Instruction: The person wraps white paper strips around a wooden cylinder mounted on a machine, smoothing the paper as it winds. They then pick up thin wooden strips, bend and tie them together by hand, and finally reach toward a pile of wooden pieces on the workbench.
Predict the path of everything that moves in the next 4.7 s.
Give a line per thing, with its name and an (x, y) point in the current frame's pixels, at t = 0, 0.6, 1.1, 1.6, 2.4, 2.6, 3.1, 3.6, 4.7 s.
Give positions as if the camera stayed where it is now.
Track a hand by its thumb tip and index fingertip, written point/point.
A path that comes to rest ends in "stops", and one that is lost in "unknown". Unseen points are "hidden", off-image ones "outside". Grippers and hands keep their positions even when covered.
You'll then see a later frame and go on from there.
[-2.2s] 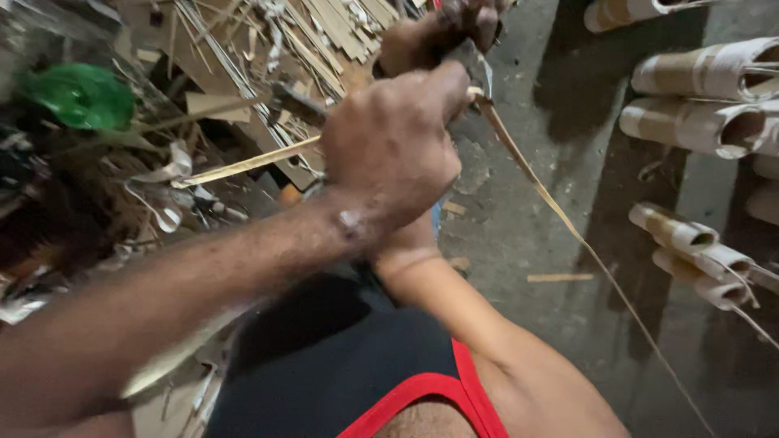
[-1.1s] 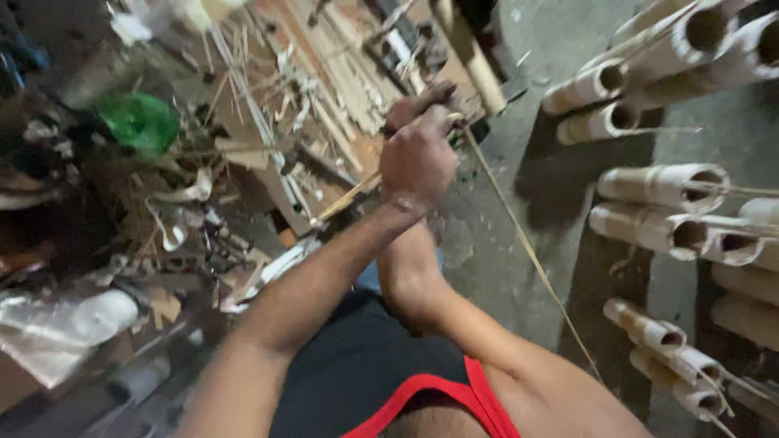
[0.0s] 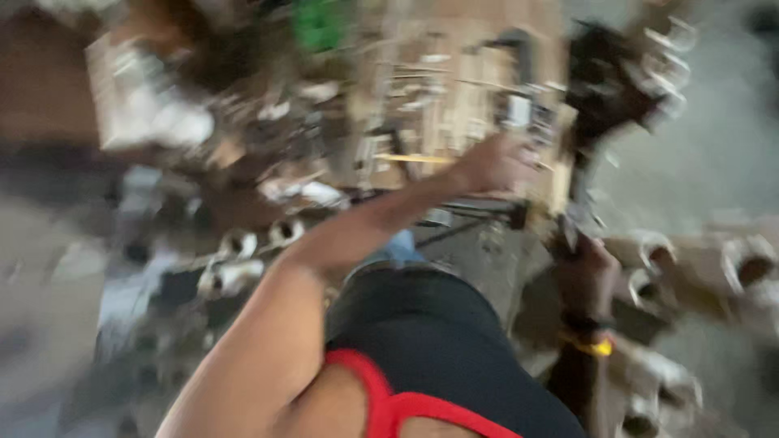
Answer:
bent thin wooden strip: (539, 168) (536, 168) (507, 158) (504, 231) (514, 219) (496, 208) (497, 191) stops
dark metal pliers: (578, 221) (549, 216) (528, 183) (482, 159) (477, 152) stops
white paper strip: hidden hidden hidden (519, 96) (519, 96) (519, 96) (519, 96) (524, 86) (524, 166)
left hand: (532, 173)/(536, 154) (421, 142)/(438, 132) (399, 148)/(412, 144) (432, 208)/(438, 203) (440, 191)/(442, 189) (437, 189)/(439, 185) (434, 180)/(428, 174) (430, 180)/(422, 175) (434, 91)/(436, 86)
right hand: (548, 238)/(561, 241) (516, 207)/(518, 207) (501, 165)/(495, 167) (465, 145)/(474, 138) (474, 142)/(473, 145) (471, 150)/(470, 150) (486, 115)/(494, 106) (508, 53)/(512, 52) (551, 161)/(546, 153)

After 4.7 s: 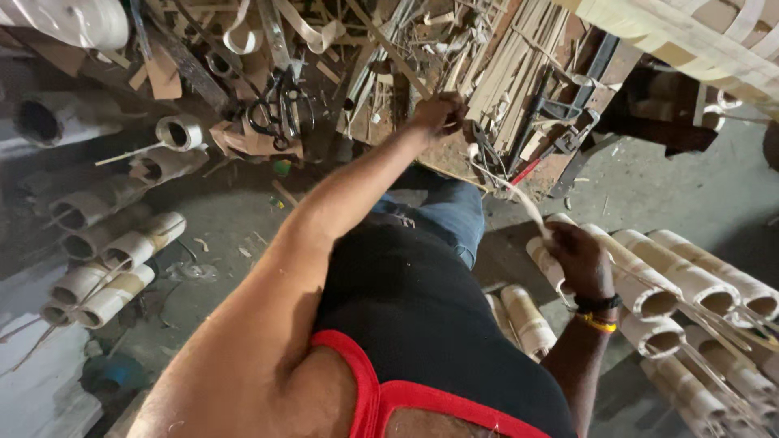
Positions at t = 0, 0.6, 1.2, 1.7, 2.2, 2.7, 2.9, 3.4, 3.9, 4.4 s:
white paper strip: (523, 198) (511, 205) (495, 173) (419, 129) (434, 149) (342, 187) (321, 188) (325, 164) (219, 9) outside
large black-handled scissors: (281, 85) (281, 85) (281, 85) (281, 85) (281, 85) (289, 65) (292, 59) (297, 86) (400, 150) (312, 117)
left hand: (465, 93)/(471, 88) (491, 216)/(479, 211) (424, 151)/(424, 162) (427, 130)/(435, 127) (417, 168)/(421, 159) (320, 223)/(326, 216) (305, 231)/(312, 223) (278, 196)/(287, 183) (153, 32)/(160, 9) (204, 40)/(222, 21)
right hand: (548, 244)/(548, 229) (581, 224)/(586, 209) (582, 195)/(590, 181) (512, 176)/(530, 160) (475, 139)/(489, 125) (266, 112)/(291, 84) (262, 97)/(285, 56) (292, 76)/(298, 79) (456, 167)/(418, 186) (399, 177)/(346, 156)

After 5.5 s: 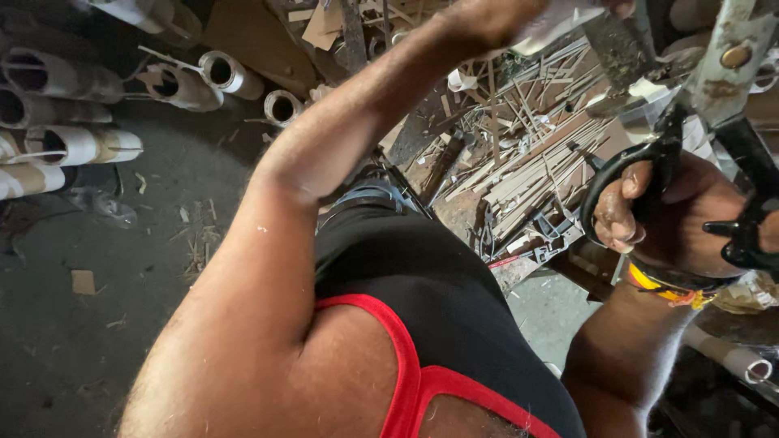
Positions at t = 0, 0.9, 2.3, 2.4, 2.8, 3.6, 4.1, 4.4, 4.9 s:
white paper strip: (554, 27) (512, 6) (467, 118) (471, 122) (486, 142) (457, 138) (423, 127) (441, 231) hidden
large black-handled scissors: (712, 97) (666, 87) (430, 89) stops
left hand: (633, 9)/(635, 6) (516, 20)/outside (438, 121)/(441, 115) (432, 128)/(435, 127) (420, 131)/(430, 126) (428, 91)/(422, 87) (443, 185)/(445, 175) (420, 211)/(417, 211) (409, 214)/(403, 213)
right hand: outside/(664, 203) (686, 166)/(601, 173) (497, 106)/(493, 95) (529, 106)/(526, 102) (560, 145)/(561, 142) (500, 179)/(497, 174) (499, 64)/(535, 25) (493, 45)/(518, 19) (495, 20)/outside

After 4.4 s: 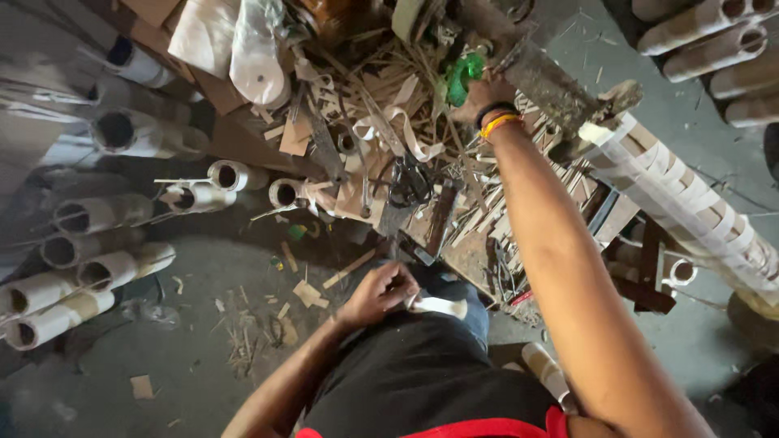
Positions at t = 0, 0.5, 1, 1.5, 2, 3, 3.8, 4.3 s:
bent thin wooden strip: (493, 301) (493, 301) (493, 301) (493, 301) (493, 308) outside outside outside
left hand: (414, 290)/(411, 290) (409, 288)/(403, 288) (407, 293)/(402, 291) (452, 280)/(460, 271) (455, 274)/(460, 271) (551, 395)/(556, 394) (545, 421)/(550, 418) (524, 397)/(525, 391)
right hand: (448, 118)/(466, 89) (443, 100)/(474, 70) (487, 146)/(491, 128) (514, 371)/(508, 367) (488, 422)/(486, 416) (579, 433)/outside outside outside

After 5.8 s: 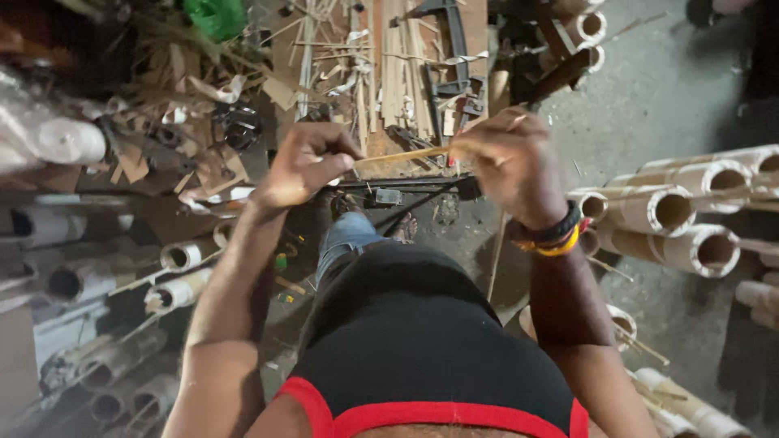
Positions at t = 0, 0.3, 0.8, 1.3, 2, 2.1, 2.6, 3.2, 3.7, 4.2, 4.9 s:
bent thin wooden strip: (505, 142) (511, 157) (534, 156) (535, 170) (519, 165) (521, 161) (520, 152) (527, 155) (530, 158) (530, 159) (521, 149)
white paper strip: hidden hidden hidden (353, 118) (408, 185) (414, 158) (409, 193) (432, 207) (432, 189) (425, 186) (460, 212)
left hand: (348, 164)/(357, 161) (354, 174)/(363, 172) (371, 166)/(387, 168) (352, 122)/(363, 117) (412, 149)/(412, 136) (420, 153)/(416, 141) (391, 163)/(389, 161) (384, 168)/(389, 160) (306, 168)/(364, 151) (390, 175)/(411, 157) (385, 165)/(405, 155)
right hand: (461, 141)/(450, 142) (470, 170)/(454, 156) (478, 175)/(464, 159) (473, 171)/(459, 160) (437, 175)/(445, 132) (434, 176)/(448, 129) (431, 180)/(435, 159) (427, 176)/(419, 170) (440, 170)/(435, 166) (437, 189)/(428, 181) (512, 268)/(510, 266)

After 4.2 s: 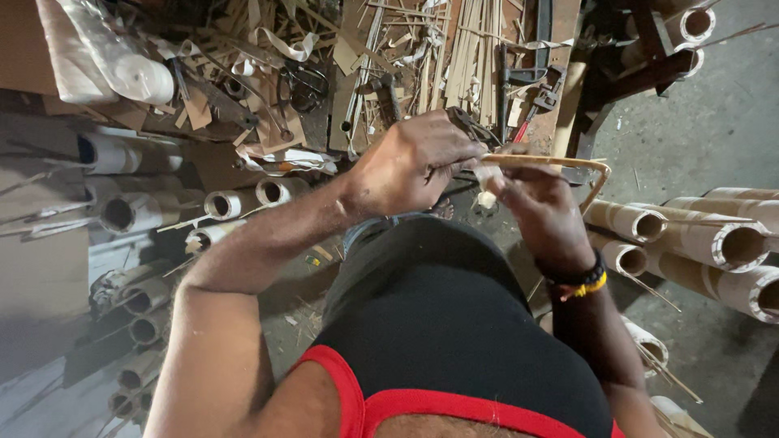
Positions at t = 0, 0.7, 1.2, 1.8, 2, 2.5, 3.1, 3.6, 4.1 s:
bent thin wooden strip: (605, 168) (599, 157) (596, 167) (582, 164) (572, 159) (568, 146) (573, 138) (577, 155) (557, 173)
white paper strip: (488, 178) (517, 209) (555, 194) (540, 111) (483, 158) (463, 139) (498, 171) (582, 160) (498, 190)
left hand: (456, 161)/(482, 147) (453, 151)/(475, 144) (461, 166)/(473, 159) (447, 159)/(474, 144) (443, 157)/(464, 145) (445, 149)/(464, 141) (451, 137)/(465, 130) (456, 146)/(467, 153) (449, 161)/(476, 153)
right hand: (499, 183)/(489, 172) (557, 271)/(554, 269) (650, 237)/(624, 255) (650, 75)/(599, 78) (739, 179)/(720, 155) (454, 172)/(498, 127) (532, 207)/(522, 207) (684, 174)/(715, 154) (534, 213)/(520, 210)

